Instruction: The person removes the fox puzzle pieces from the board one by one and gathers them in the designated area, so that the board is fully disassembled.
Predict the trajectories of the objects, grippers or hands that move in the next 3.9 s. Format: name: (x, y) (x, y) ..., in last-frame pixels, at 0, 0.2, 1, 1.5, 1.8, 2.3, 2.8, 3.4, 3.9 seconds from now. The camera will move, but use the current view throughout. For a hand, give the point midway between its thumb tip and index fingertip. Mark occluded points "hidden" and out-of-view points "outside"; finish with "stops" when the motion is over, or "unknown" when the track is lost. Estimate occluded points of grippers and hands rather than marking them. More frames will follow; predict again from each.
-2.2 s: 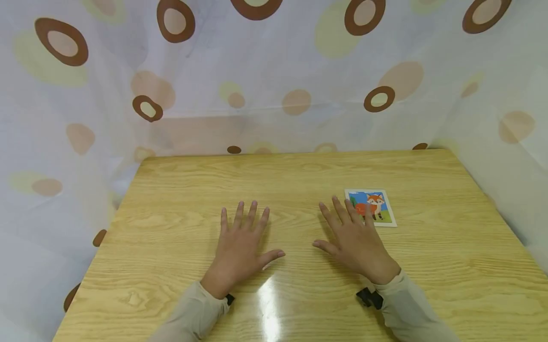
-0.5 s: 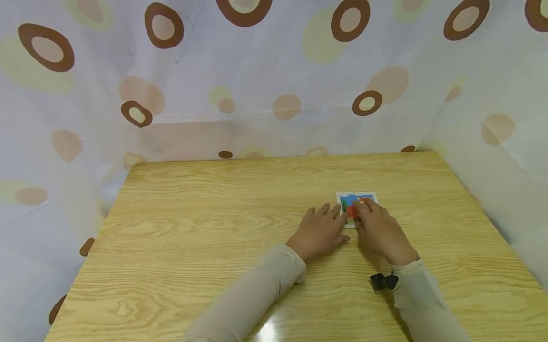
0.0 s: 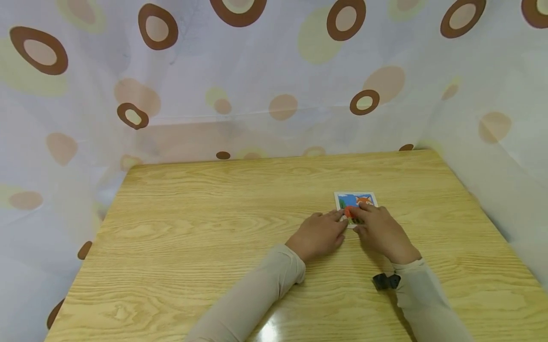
fox puzzle board: (358, 209) (357, 210) (340, 219) (329, 226) (322, 230) (314, 238) (303, 246) (292, 253) (293, 253)
blue and green corner puzzle piece: (345, 200) (345, 200) (327, 210) (316, 216) (308, 220) (300, 228) (290, 236) (279, 242) (281, 242)
blue sky puzzle piece with fox ear: (356, 199) (356, 199) (338, 208) (328, 214) (320, 219) (312, 225) (301, 234) (290, 239) (292, 239)
fox face corner puzzle piece: (366, 199) (366, 199) (349, 207) (339, 212) (331, 217) (323, 223) (313, 232) (302, 238) (303, 238)
orange and green fox tail puzzle piece: (347, 211) (347, 211) (329, 220) (319, 227) (311, 232) (304, 239) (293, 248) (280, 255) (282, 255)
left hand: (349, 226) (346, 227) (329, 237) (319, 244) (313, 248) (304, 257) (295, 265) (283, 273) (285, 254)
right hand: (354, 216) (352, 218) (338, 230) (331, 239) (325, 243) (317, 252) (306, 259) (295, 265) (295, 265)

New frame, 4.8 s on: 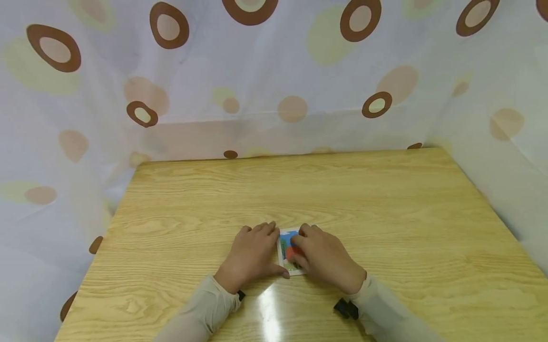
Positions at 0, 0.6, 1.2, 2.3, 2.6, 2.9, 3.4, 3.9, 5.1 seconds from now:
fox puzzle board: (300, 250) (301, 251) (303, 252) (302, 252) (301, 252) (302, 252) (302, 252) hidden (286, 253)
blue and green corner puzzle piece: (287, 239) (287, 240) (287, 241) (286, 240) (286, 239) (287, 239) (288, 238) (291, 236) (325, 229)
right hand: (298, 251) (289, 238) (290, 239) (289, 238) (286, 240) (285, 237) (289, 235) (291, 237) (325, 225)

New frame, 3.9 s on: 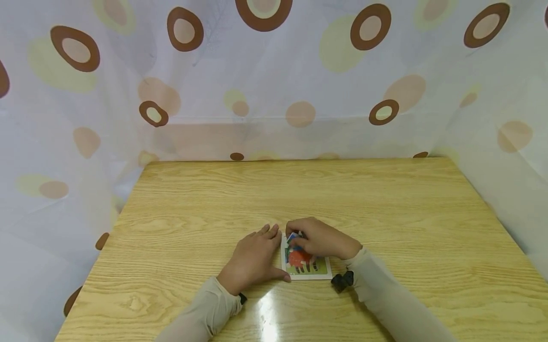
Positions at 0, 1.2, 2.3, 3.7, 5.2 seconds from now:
blue and green corner puzzle piece: (295, 238) (330, 234) (338, 228) stops
right hand: (295, 240) (330, 229) (339, 224) (292, 231) (288, 243)

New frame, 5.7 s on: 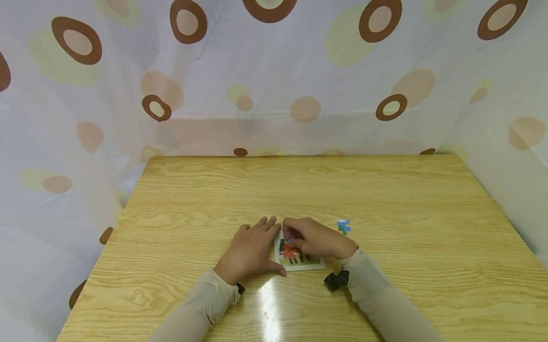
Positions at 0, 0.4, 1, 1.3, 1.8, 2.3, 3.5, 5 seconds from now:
blue sky puzzle piece with fox ear: (292, 236) (292, 236) (291, 236) (292, 234) (292, 234) (292, 234) (308, 224) (367, 221)
right hand: (294, 238) (295, 231) (291, 236) (294, 231) (296, 232) (296, 233) (310, 219) (366, 220)

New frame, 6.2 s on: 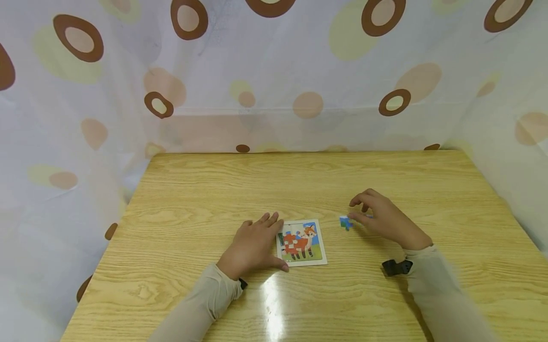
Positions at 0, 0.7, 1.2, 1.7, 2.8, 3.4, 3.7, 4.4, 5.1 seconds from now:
fox face corner puzzle piece: (310, 229) (310, 228) (309, 228) (309, 230) (308, 228) (321, 217) (330, 215) (363, 214) (389, 215)
right hand: (352, 211) (311, 224) (309, 231) (310, 232) (308, 228) (320, 219) (327, 212) (357, 215) (382, 218)

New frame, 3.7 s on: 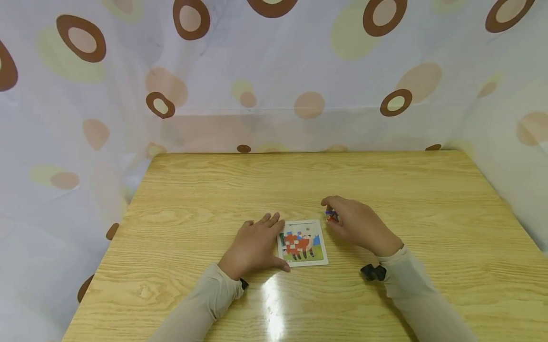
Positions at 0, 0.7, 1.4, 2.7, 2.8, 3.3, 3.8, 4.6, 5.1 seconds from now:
fox face corner puzzle piece: (331, 215) (364, 214) (390, 216) (393, 221) stops
right hand: (328, 213) (359, 215) (384, 219) (378, 214) (373, 212) (346, 213) (318, 220) (293, 238) (295, 238)

